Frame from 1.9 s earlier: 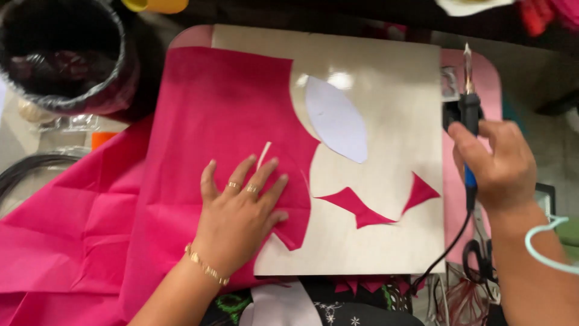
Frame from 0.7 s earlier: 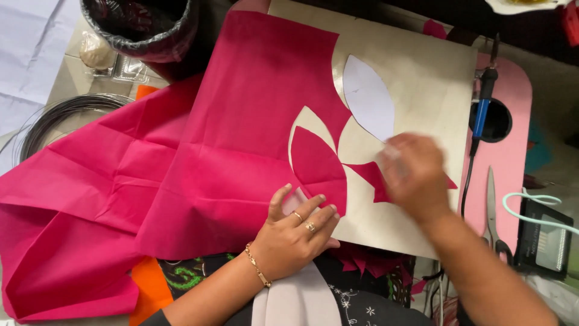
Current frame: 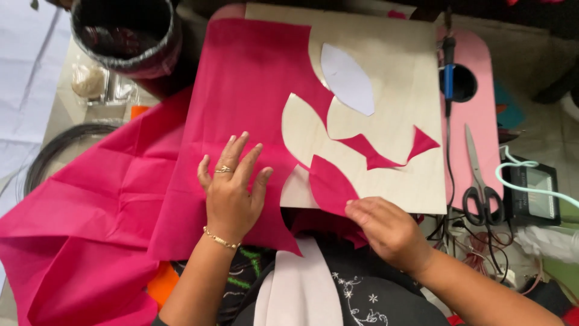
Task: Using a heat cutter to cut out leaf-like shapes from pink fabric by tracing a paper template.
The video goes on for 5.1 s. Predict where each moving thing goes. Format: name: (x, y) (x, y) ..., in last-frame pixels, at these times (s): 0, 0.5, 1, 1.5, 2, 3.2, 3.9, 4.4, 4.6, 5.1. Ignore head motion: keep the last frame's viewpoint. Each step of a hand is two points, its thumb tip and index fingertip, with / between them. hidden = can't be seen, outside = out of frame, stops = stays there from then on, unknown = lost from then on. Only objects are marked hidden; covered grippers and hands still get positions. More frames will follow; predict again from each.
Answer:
large pink fabric sheet: (235, 131) (241, 119) (239, 120) (237, 142) (230, 156) (220, 150) (213, 150) stops
white paper leaf template: (347, 79) (347, 79) (347, 79) (347, 78) (356, 89) (318, 125) (317, 126) (314, 122) stops
pink fabric leaf cutout: (333, 187) outside outside outside outside hidden hidden hidden hidden hidden
left hand: (270, 169)/(261, 149) (294, 174)/(280, 137) (297, 171)/(283, 132) (298, 189)/(287, 153) (288, 152)/(276, 153) (306, 136)/(305, 107) (306, 141)/(304, 107) (304, 135)/(308, 107) (314, 142)/(309, 105) (313, 142)/(308, 106)
right hand: (359, 218)/(347, 209) outside outside (347, 109)/(358, 99) (361, 99)/(382, 88) (326, 122)/(332, 115) (338, 168)/(340, 151) (339, 167)/(339, 152) (339, 166)/(341, 154) (339, 165)/(339, 143)

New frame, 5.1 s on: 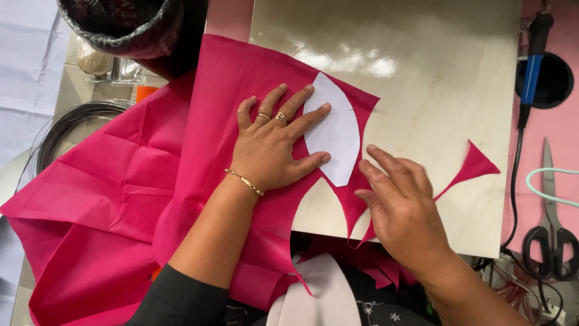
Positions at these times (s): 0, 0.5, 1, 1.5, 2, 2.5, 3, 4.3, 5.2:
blue and black heat cutter: (536, 56) (536, 56) (536, 56) (536, 56) (536, 56) (536, 56) (532, 54) (414, 118) (384, 106)
left hand: (329, 157)/(326, 108) (327, 158)/(325, 100) (326, 162)/(324, 94) (336, 175)/(322, 92) stops
right hand: (359, 191)/(361, 164) (345, 180)/(343, 163) (341, 182)/(347, 166) (358, 178)/(353, 158) (372, 134)/(359, 105) (425, 103)/(420, 90) (529, 68)/(547, 65) (408, 136)/(429, 135) (386, 115)/(393, 118)

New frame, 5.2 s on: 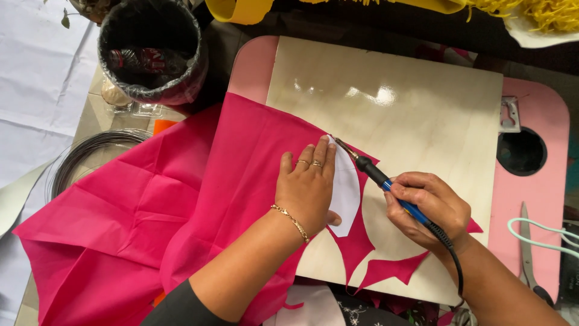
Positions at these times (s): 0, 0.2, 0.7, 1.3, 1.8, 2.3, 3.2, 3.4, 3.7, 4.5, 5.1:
blue and black heat cutter: (386, 184) (386, 183) (385, 181) (383, 180) (386, 183) (390, 184) (402, 195) (404, 198) (407, 203) (410, 218) (411, 228)
left hand: (338, 226)/(330, 147) (337, 225)/(329, 148) (338, 225)/(330, 148) (339, 222)/(333, 145) (338, 222)/(333, 145) (337, 222)/(333, 145) (337, 224)/(333, 148) (335, 223)/(338, 154) (336, 222)/(338, 153) (337, 222)/(344, 159) (338, 221)/(345, 158)
right hand: (388, 188)/(393, 191) (388, 186)/(393, 190) (387, 183)/(392, 188) (386, 185)/(393, 188) (390, 189)/(398, 192) (394, 187)/(402, 194) (406, 198)/(413, 206) (409, 199)/(415, 207) (409, 203)/(417, 211) (412, 217)/(418, 225) (409, 229)/(416, 236)

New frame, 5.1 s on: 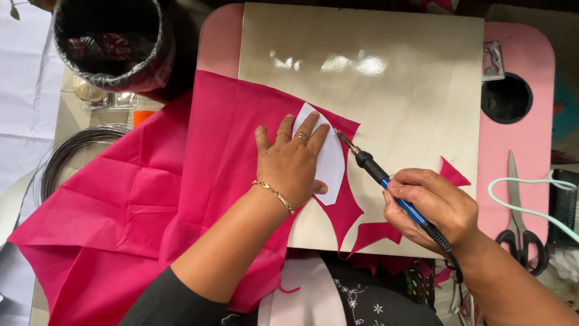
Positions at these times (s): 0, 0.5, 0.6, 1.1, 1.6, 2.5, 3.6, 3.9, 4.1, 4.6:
blue and black heat cutter: (385, 182) (385, 192) (384, 193) (384, 201) (383, 211) (379, 227) (376, 247) (375, 250) (374, 255) (370, 262)
left hand: (324, 190)/(324, 124) (321, 189)/(325, 124) (323, 190)/(324, 128) (322, 192)/(331, 135) (322, 192)/(333, 142) (331, 191)/(333, 143) stops
right hand: (389, 186)/(396, 191) (388, 196)/(393, 201) (389, 197)/(393, 206) (390, 205)/(394, 214) (389, 214)/(390, 223) (385, 234)/(385, 239) (377, 255)/(381, 260) (376, 261)/(378, 264) (375, 264)/(378, 266) (369, 270)/(375, 274)

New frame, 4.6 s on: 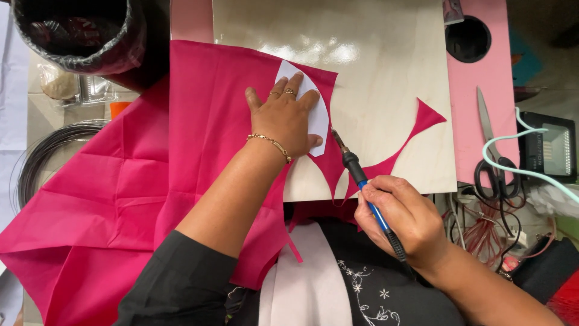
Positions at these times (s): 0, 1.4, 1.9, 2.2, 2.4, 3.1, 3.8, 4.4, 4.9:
blue and black heat cutter: (363, 184) (373, 140) (363, 143) (361, 143) (359, 143) (350, 148) (342, 157) (338, 162) (336, 167)
white paper leaf template: (311, 111) (310, 79) (309, 80) (308, 80) (308, 80) (305, 81) stops
left hand: (318, 142)/(313, 99) (323, 111)/(322, 75) (323, 111)/(321, 75) stops
right hand: (363, 192)/(368, 193) (374, 145)/(379, 144) (366, 146)/(368, 145) (363, 146)/(365, 145) (361, 146)/(363, 147) (353, 150)/(353, 151) (347, 158)/(346, 160) (343, 165)/(340, 165) (340, 169)/(340, 171)

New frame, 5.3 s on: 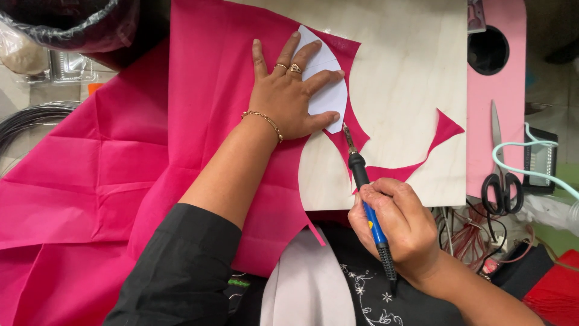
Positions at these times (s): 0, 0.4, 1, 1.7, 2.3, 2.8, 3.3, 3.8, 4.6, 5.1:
blue and black heat cutter: (364, 188) (361, 194) (359, 202) (434, 163) (425, 112) (420, 111) (419, 111) (421, 110) (431, 105) (436, 106)
right hand: (365, 190)/(368, 193) (361, 195)/(366, 198) (360, 201)/(362, 206) (434, 166)/(436, 161) (430, 117)/(424, 107) (423, 115)/(419, 106) (422, 115)/(420, 107) (423, 111)/(426, 110) (434, 108)/(433, 102) (437, 109)/(437, 103)

